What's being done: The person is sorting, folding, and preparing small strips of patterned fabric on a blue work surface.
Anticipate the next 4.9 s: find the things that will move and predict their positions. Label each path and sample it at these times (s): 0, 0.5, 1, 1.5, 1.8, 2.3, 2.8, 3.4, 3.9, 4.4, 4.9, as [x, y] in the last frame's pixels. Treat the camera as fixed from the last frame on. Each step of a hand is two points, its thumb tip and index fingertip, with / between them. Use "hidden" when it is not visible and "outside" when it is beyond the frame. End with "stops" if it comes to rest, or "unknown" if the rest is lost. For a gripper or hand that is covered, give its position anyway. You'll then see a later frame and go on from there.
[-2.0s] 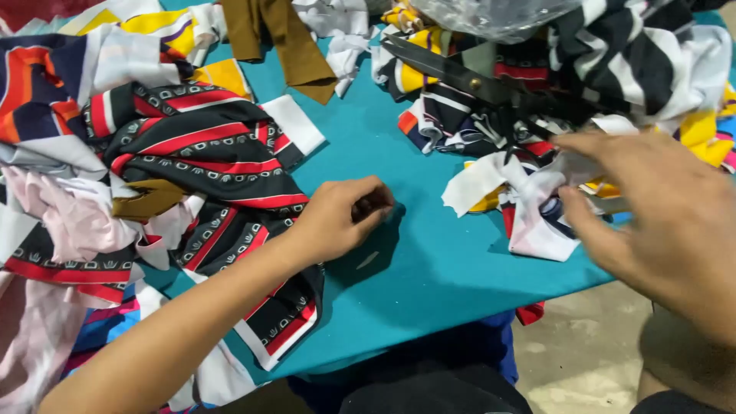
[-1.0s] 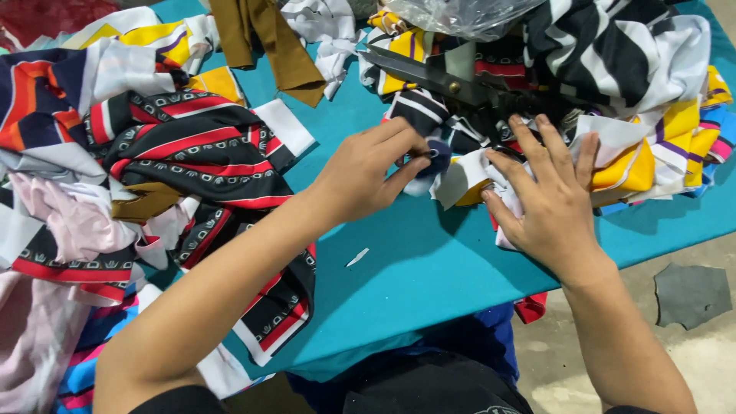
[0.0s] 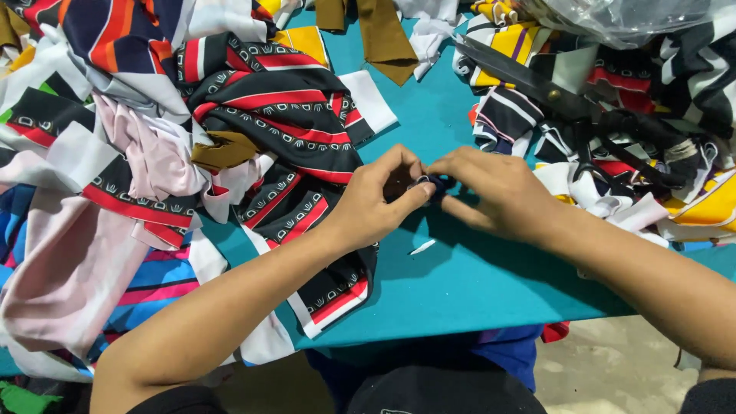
navy fabric strip with white edges: [432, 189] [437, 182] [438, 202] [434, 198] [437, 193] [438, 178] [436, 188] [437, 196] [443, 178] [470, 150] [446, 174]
left hand: [429, 186]/[417, 182] [415, 199]/[427, 169] [419, 198]/[432, 182] [423, 204]/[426, 189] [427, 187]/[422, 163] [435, 195]/[425, 182] [432, 177]/[418, 193] [421, 170]/[417, 152] [421, 192]/[417, 172] [409, 181]/[403, 181] [393, 139]/[375, 133]
right hand: [438, 195]/[427, 169] [470, 157]/[453, 170] [469, 179]/[458, 205] [441, 201]/[429, 178] [465, 195]/[448, 190] [471, 171]/[453, 162] [445, 186]/[432, 180] [457, 190]/[449, 199] [471, 164]/[459, 160] [530, 126]/[512, 126] [507, 192]/[500, 204]

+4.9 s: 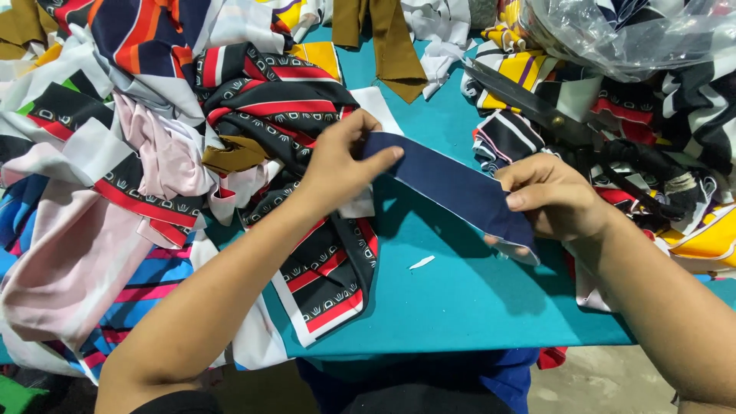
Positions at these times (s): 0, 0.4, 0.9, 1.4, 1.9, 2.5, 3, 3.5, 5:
navy fabric strip with white edges: [451, 186] [465, 218] [457, 215] [468, 210] [471, 173] [438, 152] [455, 209] [420, 223] [449, 211]
left hand: [400, 149]/[382, 142] [449, 220]/[467, 191] [421, 197]/[441, 164] [422, 156]/[478, 149] [464, 136]/[493, 117] [323, 124]/[359, 112] [448, 207]/[457, 147] [385, 202]/[385, 203] [440, 207]/[442, 192]
right hand: [511, 208]/[503, 220] [475, 227]/[448, 187] [465, 199]/[447, 196] [472, 211]/[453, 167] [458, 211]/[463, 221] [504, 168]/[511, 174] [466, 216]/[479, 241] [462, 217]/[455, 218] [526, 194]/[507, 192]

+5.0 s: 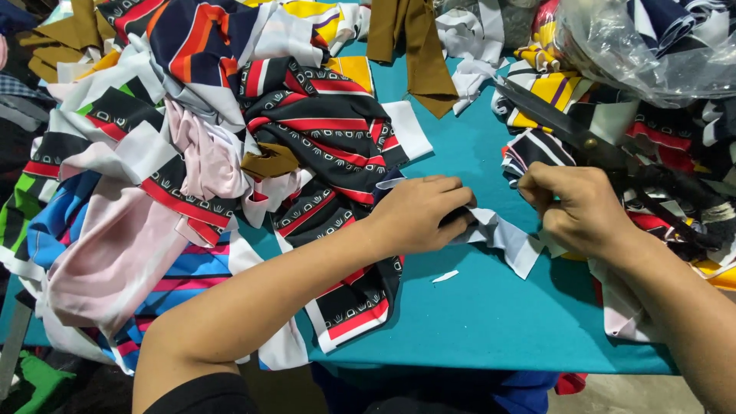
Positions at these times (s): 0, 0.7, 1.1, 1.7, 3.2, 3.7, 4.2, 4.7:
navy fabric strip with white edges: [477, 225] [471, 225] [483, 229] [478, 204] [473, 221] [480, 224] [479, 226] [487, 221]
left hand: [469, 221]/[471, 206] [471, 205]/[464, 205] [474, 227]/[485, 220] [468, 194]/[473, 189] [501, 184]/[506, 182] [505, 192]/[519, 187] [514, 192]/[505, 181] [517, 189]/[513, 182]
right hand: [557, 213]/[538, 210] [504, 232]/[512, 222] [496, 232]/[511, 226] [517, 207]/[514, 209] [519, 194]/[516, 190] [527, 186]/[522, 176] [518, 203]/[507, 190] [528, 197]/[518, 184]

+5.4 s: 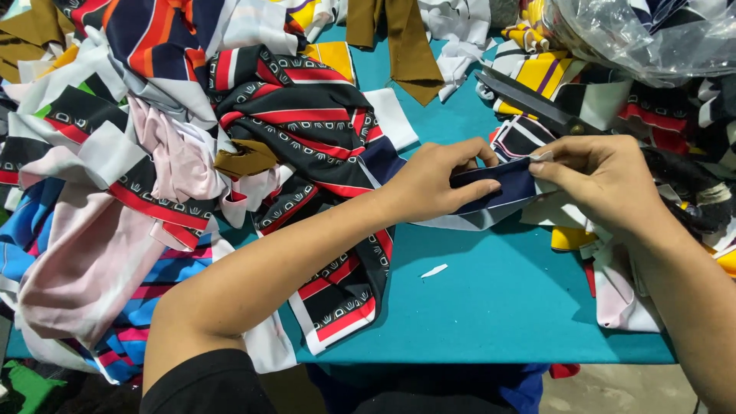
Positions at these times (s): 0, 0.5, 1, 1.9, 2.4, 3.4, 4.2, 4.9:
navy fabric strip with white edges: [483, 195] [478, 188] [469, 185] [467, 200] [483, 194] [508, 188] [520, 186] [541, 183]
left hand: [496, 188]/[497, 169] [461, 199]/[451, 191] [367, 225]/[321, 215] [357, 220]/[355, 223] [375, 224]/[366, 215] [390, 209]/[393, 181] [412, 235]/[410, 217] [515, 225]/[518, 214]
right hand: [534, 167]/[532, 165] [553, 157]/[548, 152] [596, 136]/[592, 131] [593, 155]/[583, 150] [614, 147]/[613, 135] [614, 139]/[618, 132] [617, 149]/[625, 128] [623, 134]/[620, 125]

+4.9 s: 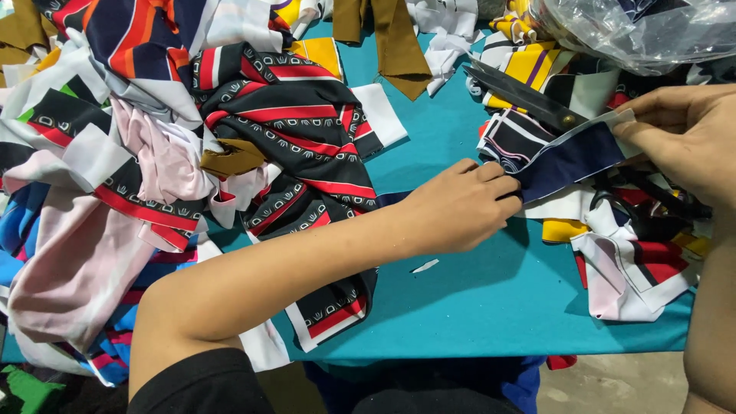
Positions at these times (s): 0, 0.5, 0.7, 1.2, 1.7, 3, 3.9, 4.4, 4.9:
navy fabric strip with white edges: [531, 177] [518, 184] [517, 185] [513, 175] [527, 184] [505, 162] [513, 175] [497, 193] [435, 224]
left hand: [506, 219]/[509, 209] [415, 205]/[401, 182] [403, 223]/[402, 209] [395, 217]/[396, 204] [442, 241]/[459, 209] [408, 225]/[412, 199] [403, 228]/[408, 217] [428, 235]/[436, 216] [410, 199]/[406, 193]
right hand: [612, 125]/[610, 116] [651, 101]/[650, 95] [640, 102]/[638, 97] [632, 101]/[633, 96] [634, 99]/[634, 98] [631, 102]/[629, 99] [621, 107]/[625, 97] [575, 125]/[577, 121] [423, 226]/[407, 218]

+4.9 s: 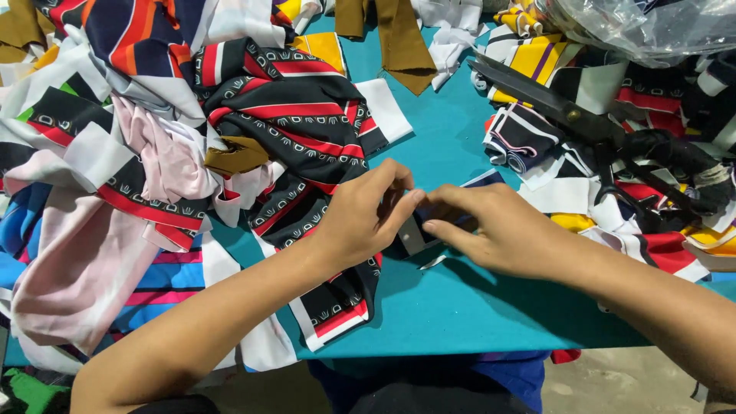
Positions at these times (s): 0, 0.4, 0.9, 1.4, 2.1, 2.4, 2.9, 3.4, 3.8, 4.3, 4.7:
navy fabric strip with white edges: [443, 219] [456, 211] [454, 213] [455, 214] [455, 213] [456, 214] [459, 216] [482, 209] [481, 212] [458, 228] [455, 229]
left hand: [418, 194]/[413, 188] [392, 235]/[411, 230] [400, 233]/[409, 235] [400, 234]/[409, 234] [400, 232]/[408, 234] [394, 240]/[403, 241] [413, 252]/[409, 246] [454, 260]/[449, 246] [464, 213]/[485, 194] [433, 242]/[419, 247] [430, 220]/[431, 213]
right hand: [431, 221]/[414, 213] [537, 191]/[517, 141] [494, 172]/[500, 161] [490, 187]/[504, 184] [489, 184]/[499, 181] [491, 183]/[499, 179] [491, 190]/[504, 190] [503, 175]/[504, 162] [502, 163]/[505, 148] [461, 211]/[457, 202] [461, 207]/[457, 194]

